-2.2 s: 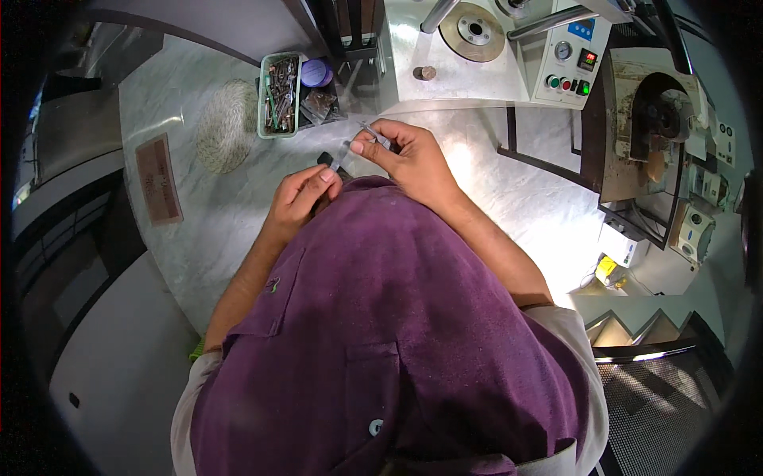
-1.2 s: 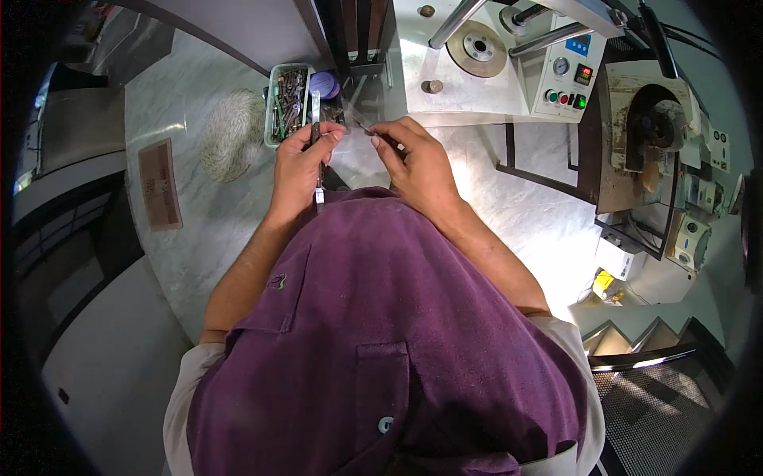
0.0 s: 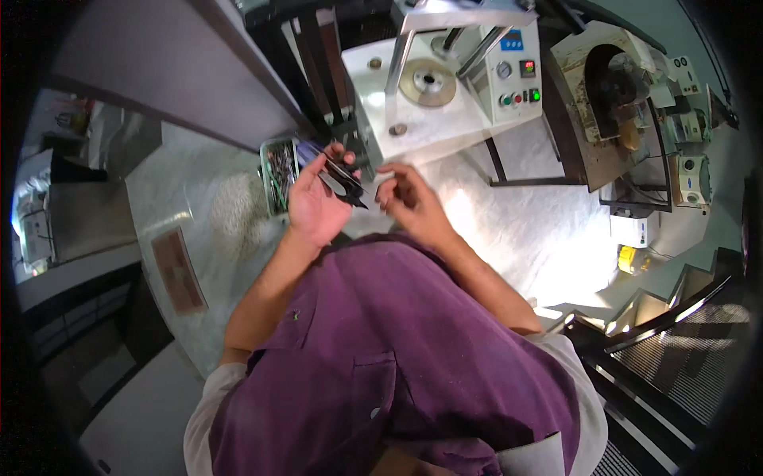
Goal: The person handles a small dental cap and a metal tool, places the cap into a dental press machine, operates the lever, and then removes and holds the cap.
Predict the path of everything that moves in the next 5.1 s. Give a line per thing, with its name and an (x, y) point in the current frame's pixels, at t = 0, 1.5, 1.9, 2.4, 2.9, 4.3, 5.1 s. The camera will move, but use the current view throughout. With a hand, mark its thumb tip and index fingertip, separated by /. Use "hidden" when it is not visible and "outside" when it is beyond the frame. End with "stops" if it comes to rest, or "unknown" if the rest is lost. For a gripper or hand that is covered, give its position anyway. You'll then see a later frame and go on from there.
slim metal carving tool: hidden (488, 96) (478, 75) (456, 81) (465, 92) (473, 84) (471, 84)
dark-handled flat-blade knife: (334, 164) (314, 152) (234, 214) (165, 284) (127, 336) (278, 291) (284, 298)
small black-handled cutting pliers: (346, 186) (343, 160) (262, 214) (188, 275) (144, 320) (296, 302) (303, 308)
left hand: (323, 155)/(340, 148) (293, 132)/(319, 138) unknown
right hand: (384, 196)/(381, 171) (502, 93)/(493, 92) (484, 78)/(480, 71) (442, 83)/(441, 77) (473, 79)/(468, 89) (478, 75)/(474, 86) (432, 85)/(425, 73)

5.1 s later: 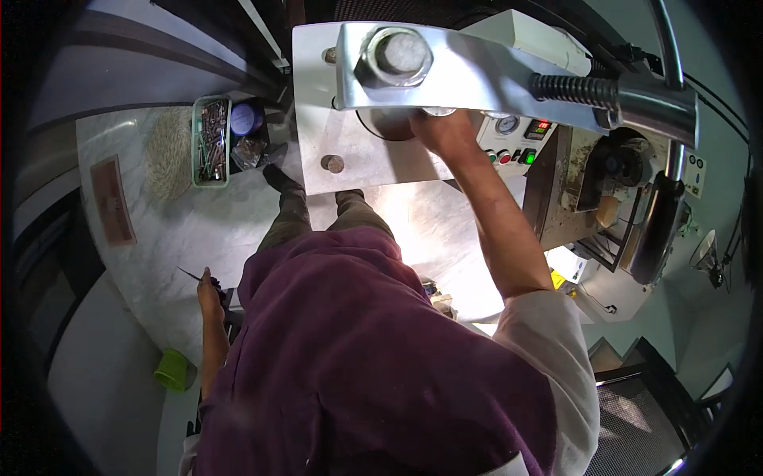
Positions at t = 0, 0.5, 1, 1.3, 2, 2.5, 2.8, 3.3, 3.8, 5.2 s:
slim metal carving tool: (457, 127) (455, 128) (458, 125) (461, 124) (460, 124) (459, 124) (439, 124) (457, 136) hidden (301, 248)
dark-handled flat-blade knife: (200, 280) (201, 278) (202, 279) (208, 283) (202, 280) (194, 262) (194, 257) (200, 249) (226, 276) (261, 223)
small black-handled cutting pliers: (218, 292) (217, 290) (220, 289) (225, 294) (219, 291) (212, 275) (210, 273) (218, 269) (244, 287) (283, 254)
left hand: (206, 266)/(214, 277) (206, 263)/(213, 277) (208, 264)/(216, 276) (212, 269)/(219, 281) (207, 265)/(214, 277) (201, 247)/(208, 261) (202, 244)/(208, 258) (207, 234)/(215, 250) (231, 261)/(240, 275) (267, 228)/(292, 228)
right hand: (407, 99)/(404, 79) (486, 119)/(468, 134) (410, 97)/(413, 77) (483, 118)/(464, 123) (452, 111)/(445, 117) (453, 109)/(441, 110) (426, 107)/(419, 111) (471, 128)/(451, 118) (402, 99)/(399, 86) (311, 261)/(301, 232)

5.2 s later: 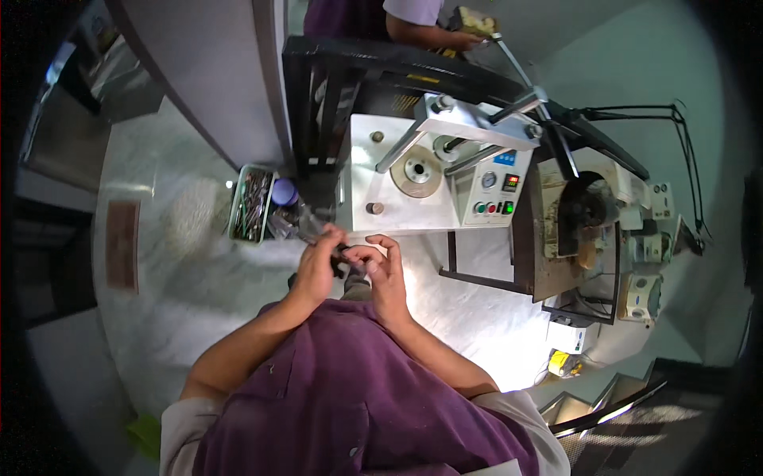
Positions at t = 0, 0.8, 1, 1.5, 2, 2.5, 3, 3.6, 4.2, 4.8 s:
slim metal carving tool: (358, 248) (339, 229) (307, 247) (315, 258) (301, 256) (296, 271) (300, 255) (287, 259) (291, 273) (341, 224)
dark-handled flat-blade knife: (324, 232) (257, 274) (254, 276) (270, 275) (276, 280) (276, 288) (274, 289) (267, 286) (272, 298) (271, 306)
small black-handled cutting pliers: (336, 261) (275, 307) (270, 320) (275, 321) hidden hidden hidden (266, 325) (268, 335) (265, 346)
left hand: (331, 232)/(345, 243) (278, 268)/(287, 277) (272, 266)/(278, 282) (268, 277)/(278, 290) (283, 285)/(280, 296) (275, 291)/(278, 307) (271, 294)/(281, 311) (260, 287)/(270, 311) (266, 300)/(274, 321) (265, 310)/(271, 332)
right hand: (366, 255)/(357, 237) (336, 229)/(328, 232) (310, 248)/(307, 249) (315, 262)/(314, 250) (314, 262)/(300, 246) (308, 275)/(293, 262) (311, 263)/(301, 248) (299, 267)/(291, 253) (301, 279)/(293, 265) (348, 235)/(348, 221)

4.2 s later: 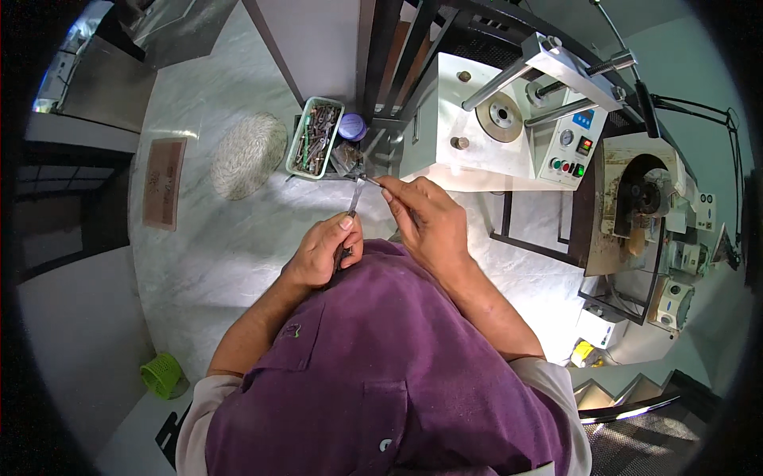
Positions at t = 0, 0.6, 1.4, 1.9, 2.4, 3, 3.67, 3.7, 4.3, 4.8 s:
slim metal carving tool: (380, 184) (438, 143) (408, 177) (388, 200) (390, 202) (388, 200) (383, 204) (383, 204) (378, 207) hidden
dark-handled flat-blade knife: (351, 213) (348, 223) (358, 229) (356, 222) (354, 226) (352, 221) (353, 221) (354, 222) (349, 223) (345, 227)
left hand: (346, 213)/(346, 242) (343, 225)/(341, 255) (358, 233)/(346, 252) (362, 232)/(346, 234) (358, 235)/(342, 239) (361, 228)/(350, 223) (357, 228)/(348, 232) (356, 229)/(347, 233) (352, 234)/(343, 235) (349, 238)/(340, 240)
right hand: (391, 192)/(384, 176) (444, 154)/(445, 141) (400, 182)/(392, 196) (396, 205)/(393, 221) (398, 206)/(396, 226) (393, 203)/(391, 227) (410, 184)/(404, 203) (420, 178)/(413, 195) (382, 209)/(384, 238) (405, 198)/(409, 227)

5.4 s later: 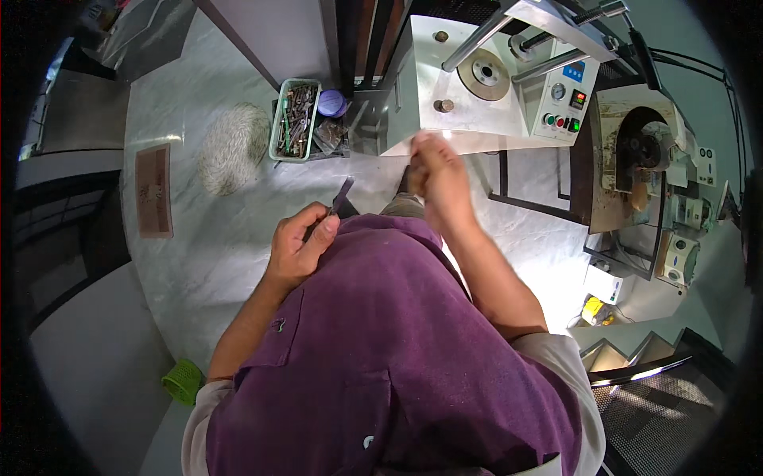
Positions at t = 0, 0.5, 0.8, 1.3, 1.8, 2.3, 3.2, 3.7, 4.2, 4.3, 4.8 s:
slim metal carving tool: hidden hidden hidden hidden (493, 90) (529, 99) (488, 85) (506, 90) (525, 96) (525, 94) hidden
dark-handled flat-blade knife: (334, 207) (341, 166) (367, 168) (393, 135) (424, 118) (322, 171) (272, 220) (273, 227) (268, 214) (269, 210) (264, 201)
small black-handled cutting pliers: hidden (333, 210) (359, 190) (406, 163) (434, 127) (333, 181) (288, 229) (292, 238) (283, 225) (284, 223) (280, 215)
left hand: (335, 216)/(330, 227) (316, 162)/(351, 162) (386, 192)/(380, 171) (406, 103)/(424, 120) (425, 76)/(455, 96) (301, 159)/(327, 151) (264, 203)/(286, 207) (268, 209)/(290, 216) (261, 196)/(283, 203) (264, 192)/(285, 199) (260, 183)/(280, 192)
right hand: (418, 137)/(411, 151) (357, 172)/(352, 159) (382, 169)/(380, 163) (446, 157)/(438, 124) (492, 100)/(494, 88) (535, 94)/(526, 96) (490, 84)/(490, 75) (488, 88)/(486, 71) (535, 88)/(527, 98) (540, 87)/(532, 97) (492, 89)/(492, 80)

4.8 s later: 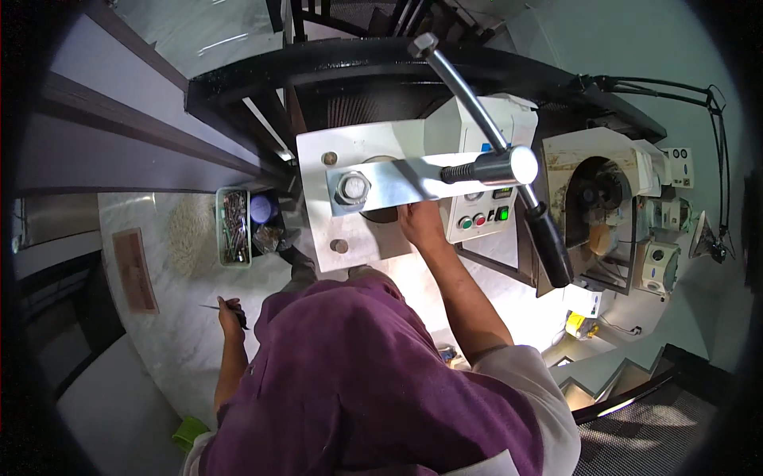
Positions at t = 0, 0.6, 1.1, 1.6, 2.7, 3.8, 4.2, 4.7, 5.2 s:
slim metal carving tool: hidden hidden hidden (436, 201) hidden (431, 195) (423, 202) (408, 196) hidden
dark-handled flat-blade knife: (224, 308) (232, 321) (229, 322) (226, 318) (232, 325) (225, 320) (223, 313) (228, 323) (228, 322)
small black-handled cutting pliers: (240, 318) (248, 329) (245, 329) (243, 328) (247, 333) (239, 327) (238, 322) (243, 332) (244, 331)
left hand: (217, 293)/(236, 297) (225, 305)/(244, 310) (221, 306)/(241, 311) (220, 303)/(239, 308) (224, 311)/(244, 315) (218, 305)/(236, 310) (218, 297)/(236, 304) (221, 308)/(240, 313) (222, 307)/(241, 312)
right hand: (400, 193)/(400, 179) (398, 186)/(393, 169) (398, 182)/(392, 167) (456, 190)/(438, 196) (390, 186)/(387, 166) (439, 188)/(428, 193) (455, 199)/(437, 199) (406, 190)/(407, 181) (393, 187)/(386, 168)

